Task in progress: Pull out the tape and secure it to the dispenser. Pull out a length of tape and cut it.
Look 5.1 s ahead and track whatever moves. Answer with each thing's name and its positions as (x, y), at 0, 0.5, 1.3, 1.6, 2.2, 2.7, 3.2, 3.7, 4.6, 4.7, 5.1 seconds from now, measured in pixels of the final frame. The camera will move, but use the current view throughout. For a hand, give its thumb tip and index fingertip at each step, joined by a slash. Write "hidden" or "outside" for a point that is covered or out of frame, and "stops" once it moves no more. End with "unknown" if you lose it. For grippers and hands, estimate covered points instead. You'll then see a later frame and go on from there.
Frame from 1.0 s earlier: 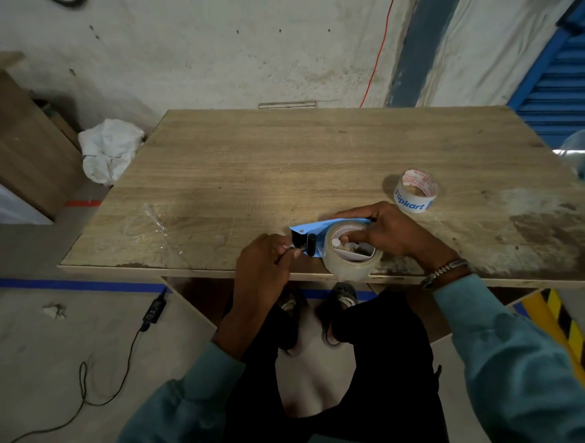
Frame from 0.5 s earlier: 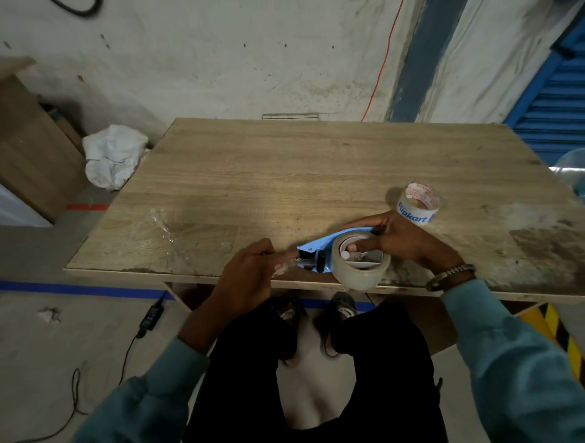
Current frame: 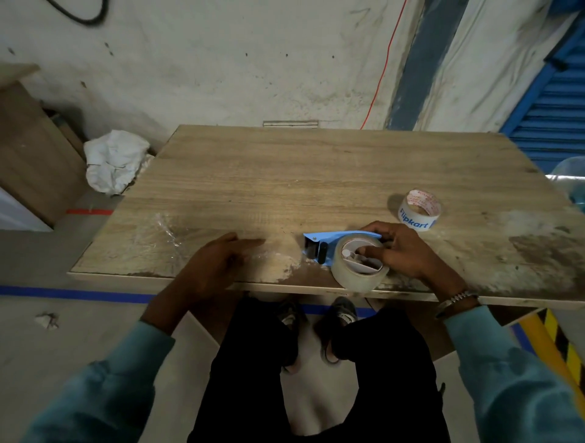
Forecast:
blue tape dispenser with clear tape roll: (346, 253) (355, 256) (324, 262) (324, 263) (328, 285) (320, 303) (333, 312) (339, 316) (336, 340) stops
strip of clear tape: (272, 255) (263, 245) hidden hidden (304, 186) (300, 214) (294, 210) (307, 213) (331, 230) stops
left hand: (242, 258)/(261, 239) (243, 242)/(224, 241) (303, 226)/(310, 229) (292, 217)/(310, 224) (323, 207)/(325, 208) (304, 214)/(296, 215) (309, 211)/(291, 228) (309, 223)/(301, 222) (335, 226)/(327, 223) stops
right hand: (362, 250)/(355, 238) (366, 255)/(364, 244) (328, 280)/(334, 248) (304, 292)/(334, 262) (314, 279)/(309, 286) (305, 295)/(304, 305) (319, 303)/(316, 314) (326, 310)/(322, 316) (323, 320)/(324, 327) (321, 328)/(325, 332) (323, 329)/(324, 344)

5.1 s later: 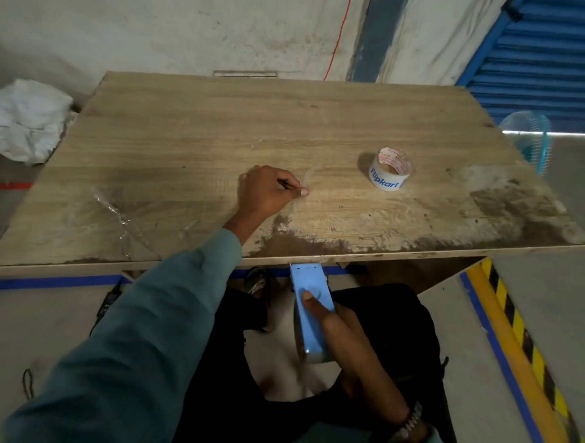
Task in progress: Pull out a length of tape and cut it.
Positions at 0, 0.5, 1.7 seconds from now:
blue tape dispenser with clear tape roll: (313, 310) (302, 323) (350, 211)
right hand: (301, 298)/(301, 312) (292, 308)/(299, 322) (340, 208)/(356, 212)

